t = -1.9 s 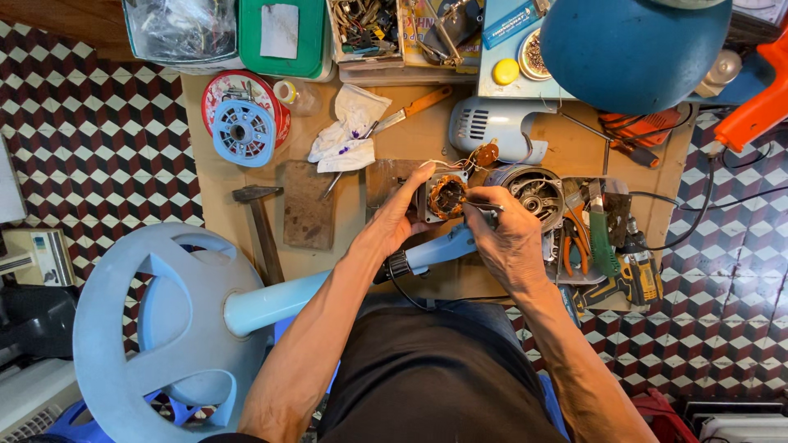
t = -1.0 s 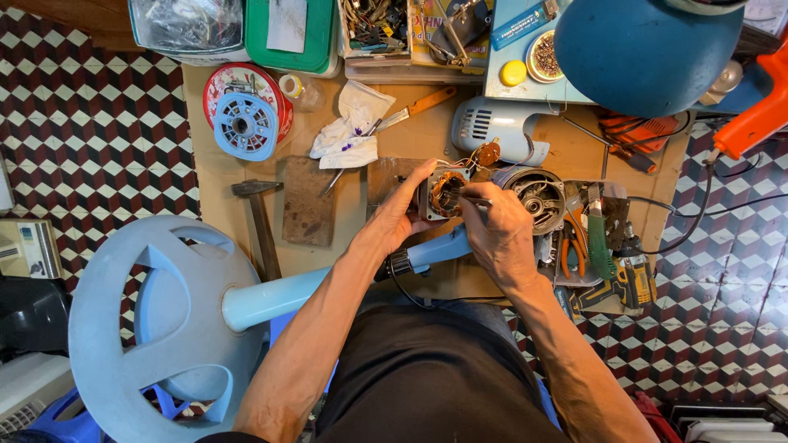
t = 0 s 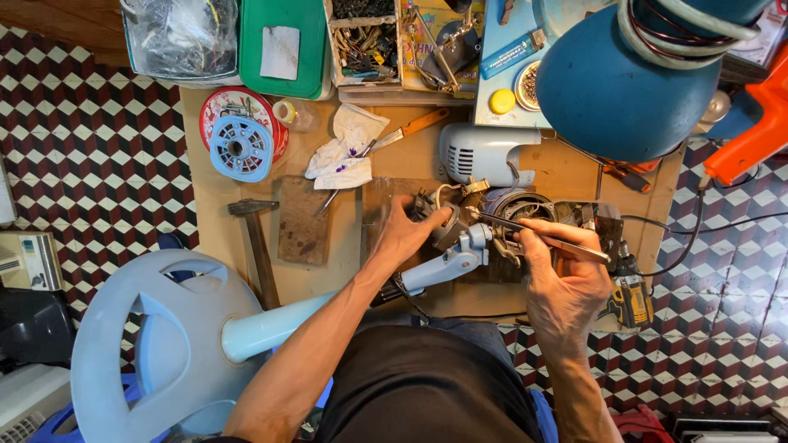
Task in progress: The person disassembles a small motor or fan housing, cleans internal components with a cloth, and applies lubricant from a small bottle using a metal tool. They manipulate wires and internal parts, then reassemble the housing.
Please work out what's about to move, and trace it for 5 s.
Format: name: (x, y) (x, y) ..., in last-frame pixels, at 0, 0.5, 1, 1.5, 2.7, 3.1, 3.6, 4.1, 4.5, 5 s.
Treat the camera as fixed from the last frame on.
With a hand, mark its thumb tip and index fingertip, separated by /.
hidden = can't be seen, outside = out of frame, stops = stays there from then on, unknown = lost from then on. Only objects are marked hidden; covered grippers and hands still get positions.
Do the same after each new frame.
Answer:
long metal tweezers: (542, 239) (595, 250) (609, 261) (546, 258) (478, 272) (485, 289) (478, 302) (466, 299) (460, 303) (492, 266)
left hand: (443, 213)/(405, 195) (437, 169)/(431, 158) (392, 164)/(386, 163) (337, 204)/(345, 200) (398, 233)/(410, 220) (398, 226)/(412, 209) (401, 226)/(413, 209) (402, 226)/(413, 210) (404, 223)/(415, 211) (383, 219)/(414, 211)
right hand: (530, 234)/(540, 225) (580, 244)/(598, 235) (590, 253)/(605, 252) (536, 257)/(550, 252) (460, 277)/(472, 262) (467, 293)/(484, 278) (452, 294)/(463, 287) (441, 293)/(454, 289) (438, 296)/(446, 291) (477, 268)/(489, 260)

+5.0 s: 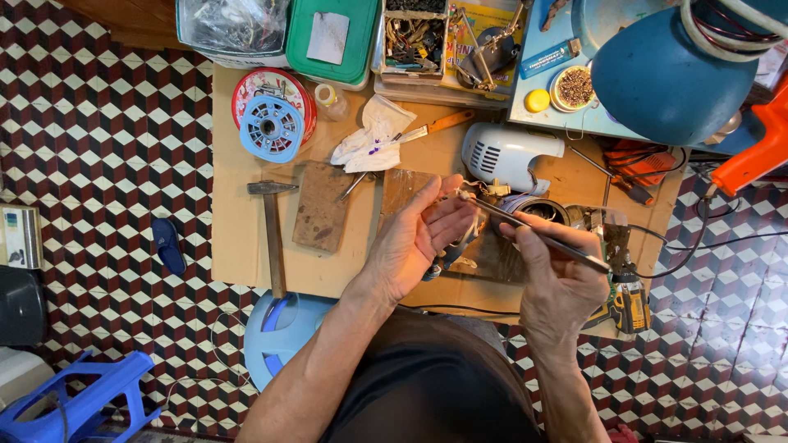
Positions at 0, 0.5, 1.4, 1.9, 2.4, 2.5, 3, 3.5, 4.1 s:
long metal tweezers: (539, 234) (482, 235) (487, 216) (540, 207) (593, 222) (590, 225) (603, 229) (641, 261) (613, 246)
light blue fan stand with round base: (297, 335) (297, 335) (346, 331) (293, 333) (262, 287) (256, 285) (253, 273) (249, 248) (249, 248)
left hand: (431, 182)/(457, 181) (305, 322)/(313, 335) (335, 310)/(356, 313) (301, 312)/(319, 305) (288, 263)/(299, 262) (286, 258)/(299, 255) (285, 250)/(311, 242) (386, 199)/(377, 197) (480, 228)/(430, 162)
right hand: (524, 235)/(537, 228) (471, 241)/(476, 230) (481, 217)/(490, 215) (537, 205)/(549, 197) (589, 219)/(602, 215) (584, 219)/(596, 216) (600, 228)/(613, 223) (638, 257)/(651, 253) (616, 246)/(629, 242)

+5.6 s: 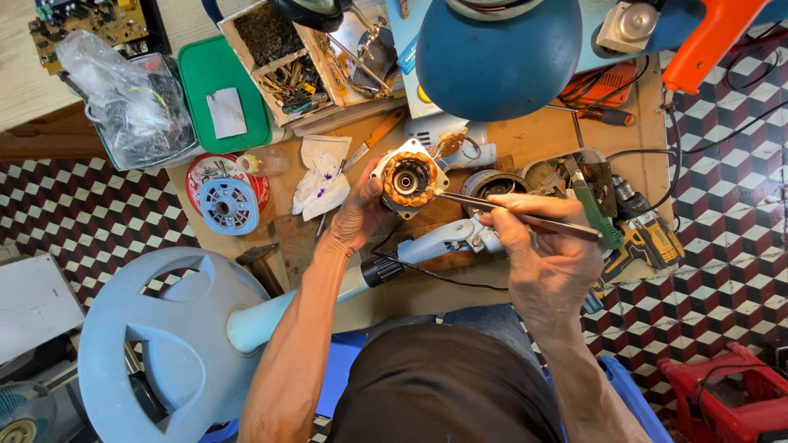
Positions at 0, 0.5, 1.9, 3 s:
fan motor stator with copper windings: (409, 180) (432, 154) (429, 151) (431, 160)
long metal tweezers: (521, 217) (513, 163) (508, 149) (470, 167)
left hand: (374, 182)/(396, 154) (398, 155)/(421, 131) (399, 139)/(413, 124) (401, 152)/(407, 139)
right hand: (505, 212)/(517, 203) (496, 160)/(505, 150) (493, 147)/(504, 140) (453, 169)/(462, 155)

